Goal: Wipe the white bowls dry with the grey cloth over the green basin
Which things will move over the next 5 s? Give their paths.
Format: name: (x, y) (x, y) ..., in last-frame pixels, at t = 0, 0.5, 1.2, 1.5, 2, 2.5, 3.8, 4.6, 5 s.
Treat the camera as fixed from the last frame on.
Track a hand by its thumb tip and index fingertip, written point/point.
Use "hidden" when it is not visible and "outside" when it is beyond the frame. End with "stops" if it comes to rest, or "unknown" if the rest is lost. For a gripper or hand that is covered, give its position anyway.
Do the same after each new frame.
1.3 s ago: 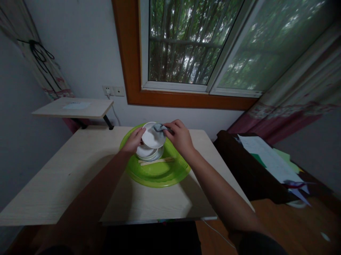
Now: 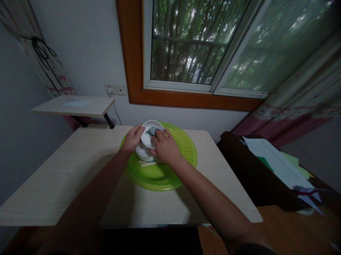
grey cloth: (152, 132) (148, 135) (150, 136) (147, 135) (153, 129) (146, 139) (146, 136) (151, 130) (150, 131)
left hand: (144, 128)/(147, 126) (144, 127)/(146, 126) (142, 127)/(143, 124) (145, 128)/(146, 126) (145, 128)/(146, 125) (143, 127)/(145, 128) (143, 127)/(145, 126) (140, 125)/(141, 123) (138, 125)/(140, 123)
right hand: (151, 149)/(153, 137) (144, 155)/(144, 142) (147, 151)/(151, 143) (144, 155)/(144, 142) (148, 151)/(152, 135) (145, 154)/(146, 145) (145, 151)/(144, 142) (159, 141)/(152, 135) (157, 142)/(152, 136)

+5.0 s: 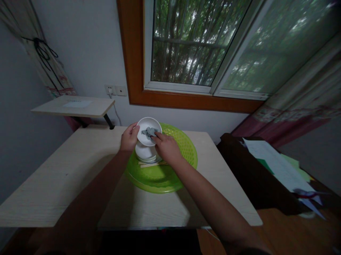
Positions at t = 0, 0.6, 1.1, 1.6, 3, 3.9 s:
left hand: (138, 126)/(140, 124) (139, 126)/(140, 124) (138, 125)/(138, 124) (141, 127)/(141, 124) (140, 128)/(138, 120) (143, 140)/(143, 122)
right hand: (157, 143)/(151, 137) (151, 147)/(147, 142) (157, 137)/(157, 135) (148, 149)/(149, 142) (151, 145)/(147, 142) (155, 143)/(153, 141)

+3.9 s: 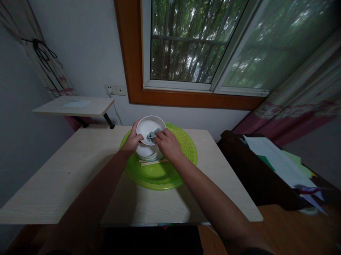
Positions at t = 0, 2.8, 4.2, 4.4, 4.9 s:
grey cloth: (153, 135) (152, 135) (146, 137) (143, 137) (151, 135)
left hand: (143, 138)/(143, 121) (139, 126)/(141, 122) (140, 127)/(140, 122) (138, 127)/(138, 121) (141, 128)/(140, 120)
right hand: (154, 142)/(153, 139) (154, 142)/(153, 140) (151, 146)/(145, 142) (150, 146)/(143, 141) (155, 142)/(153, 140)

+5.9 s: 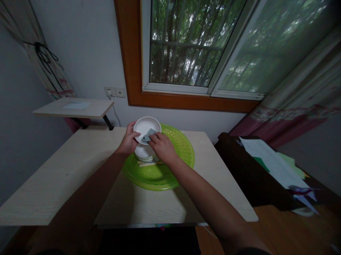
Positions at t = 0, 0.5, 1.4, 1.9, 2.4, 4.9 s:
grey cloth: (150, 135) (151, 133) (143, 138) (148, 133) (142, 140) (151, 137)
left hand: (140, 134)/(136, 122) (141, 134)/(137, 124) (142, 129)/(142, 121) stops
right hand: (149, 145)/(149, 144) (151, 143)/(151, 141) (144, 154)/(140, 143) (151, 144)/(147, 139) (147, 152)/(140, 141) (154, 143)/(152, 141)

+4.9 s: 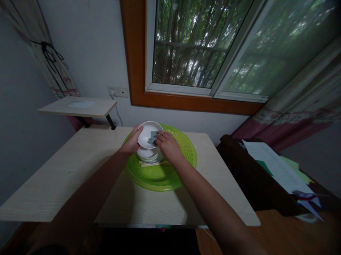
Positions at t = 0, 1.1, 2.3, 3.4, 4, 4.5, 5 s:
grey cloth: (153, 137) (152, 139) (151, 139) (149, 141) (145, 140) stops
right hand: (156, 144)/(155, 142) (155, 144)/(154, 143) (155, 147)/(152, 145) (153, 148)/(149, 145) (150, 149)/(144, 144) (152, 150)/(149, 146) (149, 149)/(144, 143)

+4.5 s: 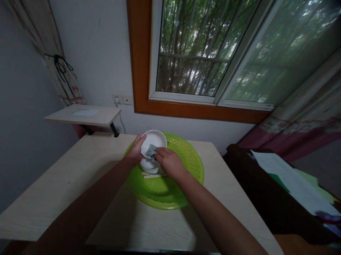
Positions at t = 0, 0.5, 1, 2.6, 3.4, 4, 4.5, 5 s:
grey cloth: (151, 151) (149, 150) (153, 149) (153, 147) (159, 149) (148, 151) (159, 144) (172, 140)
right hand: (156, 160)/(153, 156) (153, 159)/(148, 153) (157, 158)/(154, 155) (156, 156)/(153, 152) (161, 153)/(160, 153) (153, 163)/(146, 151) (164, 149)/(160, 143) (170, 141)/(165, 140)

